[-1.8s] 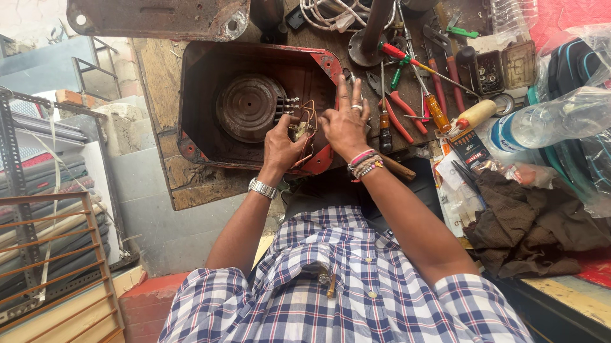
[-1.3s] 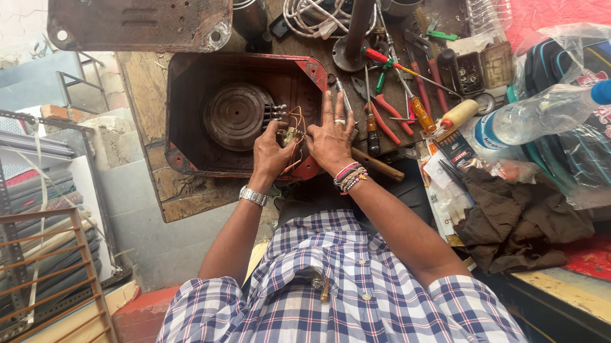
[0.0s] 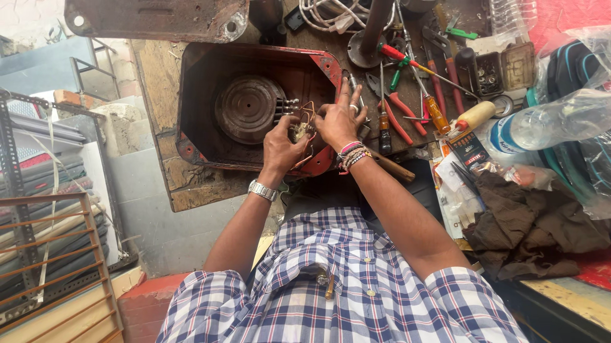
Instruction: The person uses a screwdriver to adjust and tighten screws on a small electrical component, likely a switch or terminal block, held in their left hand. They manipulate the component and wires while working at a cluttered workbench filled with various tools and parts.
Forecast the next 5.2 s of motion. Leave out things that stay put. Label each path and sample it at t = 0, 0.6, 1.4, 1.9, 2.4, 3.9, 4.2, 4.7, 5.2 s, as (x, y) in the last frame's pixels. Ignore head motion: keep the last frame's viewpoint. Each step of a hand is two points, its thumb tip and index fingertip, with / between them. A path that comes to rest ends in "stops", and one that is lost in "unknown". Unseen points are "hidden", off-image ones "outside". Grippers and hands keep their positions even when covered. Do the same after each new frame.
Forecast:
small cream rotary switch: (299, 131) (299, 132) (299, 135) (295, 133) (277, 119) (410, 81) stops
left hand: (306, 135)/(297, 119) (306, 135)/(298, 121) (305, 136)/(297, 126) (299, 135)/(292, 124) (282, 121)/(272, 107) (355, 122)/(351, 105) (333, 88)/(367, 101) (301, 78)/(340, 108) (403, 213)/(423, 198)
right hand: (313, 120)/(319, 114) (313, 119)/(319, 118) (316, 115)/(321, 114) (332, 118)/(331, 112) (393, 195)/(392, 191) (384, 184)/(383, 178) (338, 153)/(338, 114) (333, 152)/(334, 115) (363, 167)/(332, 163)

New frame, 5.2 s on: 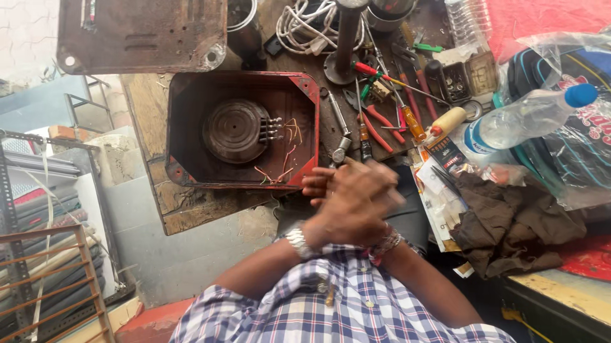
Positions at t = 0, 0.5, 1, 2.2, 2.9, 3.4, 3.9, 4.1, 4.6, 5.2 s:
round rusty metal plate: (235, 130) (235, 130) (235, 130) (240, 121) (236, 120) (211, 102) (197, 101) (224, 99) (282, 34) (299, 36)
left hand: (385, 210)/(402, 193) (352, 202)/(359, 179) (349, 221)/(351, 211) (260, 141)/(236, 109) (255, 143)/(219, 97) (211, 125)/(197, 113) (185, 111)/(175, 113) (197, 99)/(189, 100) (260, 21)/(253, 27) (272, 27)/(272, 25)
right hand: (346, 171)/(317, 170) (406, 186)/(394, 173) (351, 202)/(350, 194) (369, 199)/(367, 192) (380, 207)/(380, 203) stops

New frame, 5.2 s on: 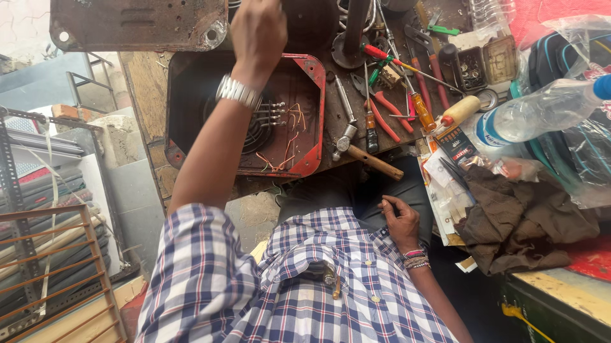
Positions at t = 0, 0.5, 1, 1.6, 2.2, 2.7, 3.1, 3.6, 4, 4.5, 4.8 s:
left hand: (277, 10)/(276, 8) (227, 117)/(224, 113) (235, 123)/(227, 120) (233, 120)/(228, 119) (241, 126)/(235, 128) (229, 132)/(223, 130) (227, 129)/(224, 129) (231, 125)/(229, 123) (230, 122)/(230, 118) stops

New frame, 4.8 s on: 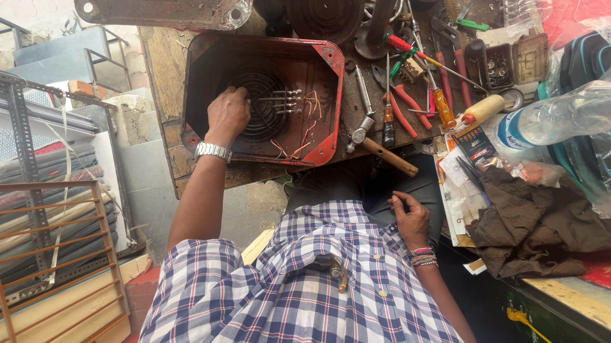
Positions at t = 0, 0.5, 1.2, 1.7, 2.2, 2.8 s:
small metal bolt with washer: hidden (247, 77) (289, 87) (358, 136) stops
left hand: (247, 100)/(244, 99) (242, 73)/(245, 79) (276, 86)/(276, 89) (338, 129)/(343, 135) (346, 134)/(349, 137) (345, 132)/(346, 135)
right hand: (393, 197)/(394, 193) (394, 196)/(394, 192) (395, 196)/(396, 193) (372, 145)/(375, 132) (365, 145)/(366, 136) (367, 144)/(370, 137)

